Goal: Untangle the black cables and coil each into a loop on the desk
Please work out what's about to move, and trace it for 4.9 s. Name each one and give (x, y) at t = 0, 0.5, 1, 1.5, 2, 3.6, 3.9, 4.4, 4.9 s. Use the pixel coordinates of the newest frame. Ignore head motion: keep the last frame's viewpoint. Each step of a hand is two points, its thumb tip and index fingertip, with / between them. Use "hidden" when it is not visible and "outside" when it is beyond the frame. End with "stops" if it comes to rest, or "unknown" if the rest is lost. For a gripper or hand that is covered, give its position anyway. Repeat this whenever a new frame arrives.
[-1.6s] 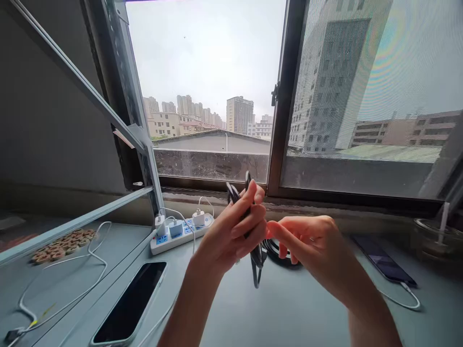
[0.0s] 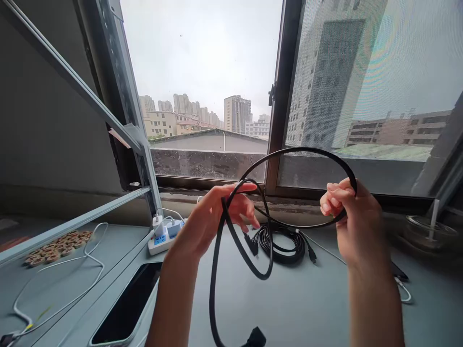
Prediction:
black HDMI cable: (264, 220) (261, 248) (242, 247) (256, 244) (247, 244) (296, 220) (313, 223) (320, 226) (265, 235)
left hand: (234, 187)/(257, 189) (266, 187)/(282, 205) (254, 211)/(254, 239) (252, 191)/(236, 223) (263, 201)/(234, 217) unknown
right hand: (324, 185)/(347, 203) (264, 245)/(274, 259) (274, 209)/(261, 191) (296, 200)/(285, 202) (272, 214)/(263, 202) (377, 170)/(357, 171) (389, 181)/(382, 169) (419, 182)/(382, 169) (274, 227)/(263, 207)

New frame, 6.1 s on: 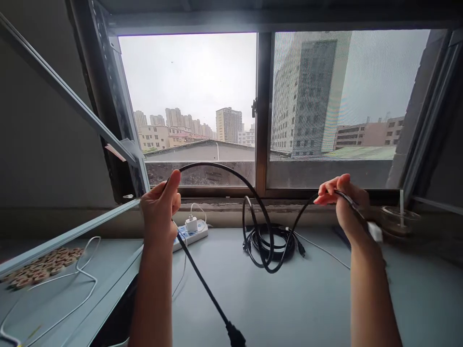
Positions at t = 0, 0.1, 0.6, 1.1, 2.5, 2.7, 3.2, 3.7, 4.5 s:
black HDMI cable: (264, 227) (261, 223) (239, 213) (253, 200) (276, 302) (274, 262) (271, 238) (258, 219) (270, 220)
left hand: (183, 171)/(164, 204) (196, 177)/(177, 204) (177, 176)/(169, 208) (217, 185)/(221, 194) (207, 200)/(205, 214) (234, 219)/(231, 231) (244, 223)/(241, 215) (256, 207)/(243, 182) (255, 209)/(258, 191)
right hand: (346, 175)/(330, 195) (335, 178)/(330, 201) (305, 191)/(306, 182) (308, 185)/(301, 171) (404, 193)/(462, 165) (384, 184)/(427, 163) (349, 181)/(366, 161) (271, 203)/(266, 192) (272, 209)/(269, 184)

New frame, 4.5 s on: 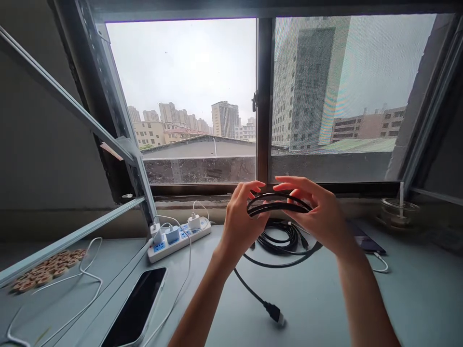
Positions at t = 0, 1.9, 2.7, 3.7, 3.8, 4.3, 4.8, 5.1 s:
black HDMI cable: (279, 217) (270, 177) (255, 195) (257, 208) (257, 214) (258, 209) (254, 221) (259, 221)
left hand: (262, 206)/(265, 188) (275, 204)/(279, 204) (229, 208)/(234, 205) (234, 174)/(232, 205) (236, 178)/(237, 204) (242, 179)/(244, 189) (253, 191)/(241, 209) (254, 188)/(242, 208)
right hand: (281, 206)/(277, 181) (306, 200)/(310, 170) (266, 192)/(282, 161) (273, 185)/(268, 177) (268, 189)/(261, 181) (269, 187)/(261, 181) (251, 199)/(250, 198) (254, 198)/(257, 198)

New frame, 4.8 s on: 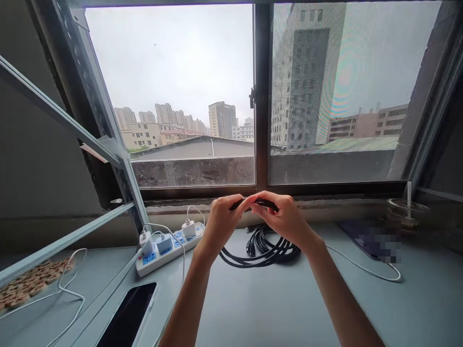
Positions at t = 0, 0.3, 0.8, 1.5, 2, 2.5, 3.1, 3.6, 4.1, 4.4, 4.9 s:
black HDMI cable: (255, 231) (260, 231) (280, 248) (292, 233) (281, 231) (274, 207) (281, 225) (279, 233) (274, 234) stops
left hand: (253, 196)/(239, 217) (254, 193)/(241, 215) (270, 203)/(264, 224) (282, 227)/(267, 238) (267, 212)/(255, 226) (260, 208)/(255, 216) (265, 227)/(265, 245) (269, 236)/(272, 256) (282, 246)/(277, 241) (287, 257)/(282, 250) (289, 256)/(281, 254)
right hand: (251, 206)/(249, 204) (254, 204)/(257, 204) (272, 197)/(267, 212) (294, 185)/(295, 186) (283, 207)/(289, 211) (291, 190)/(298, 202) (292, 215)/(296, 220) (287, 220)/(288, 219) stops

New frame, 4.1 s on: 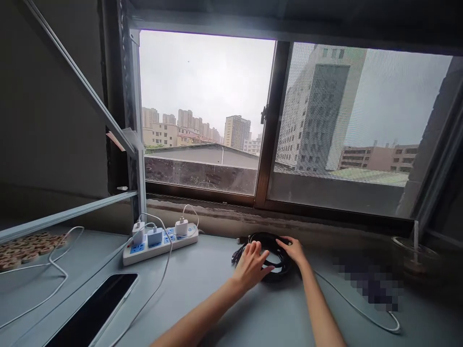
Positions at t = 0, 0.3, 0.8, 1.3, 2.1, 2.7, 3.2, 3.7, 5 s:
left hand: (272, 265)/(268, 258) (275, 278)/(272, 270) (277, 277)/(269, 273) (275, 269)/(274, 270) (254, 254)/(246, 241) (269, 261)/(259, 251) (265, 257)/(261, 259) (246, 243)/(241, 237) (257, 255)/(257, 244)

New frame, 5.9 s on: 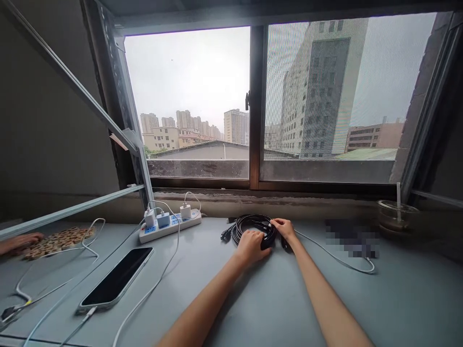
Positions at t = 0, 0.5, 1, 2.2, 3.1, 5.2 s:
black HDMI cable: (253, 229) (232, 231) (216, 231) (215, 228) (214, 180) (264, 212)
coiled black cable bundle: (252, 235) (231, 238) (215, 238) stops
left hand: (270, 249)/(264, 244) (251, 239)/(243, 231) (236, 237)/(227, 226) (230, 222)/(231, 220) (216, 177)/(213, 181) (182, 150)/(194, 154)
right hand: (271, 218)/(271, 218) (261, 218)/(259, 218) (260, 221)/(258, 222) (260, 222)/(258, 222) (255, 203)/(249, 209) (351, 144)/(338, 153)

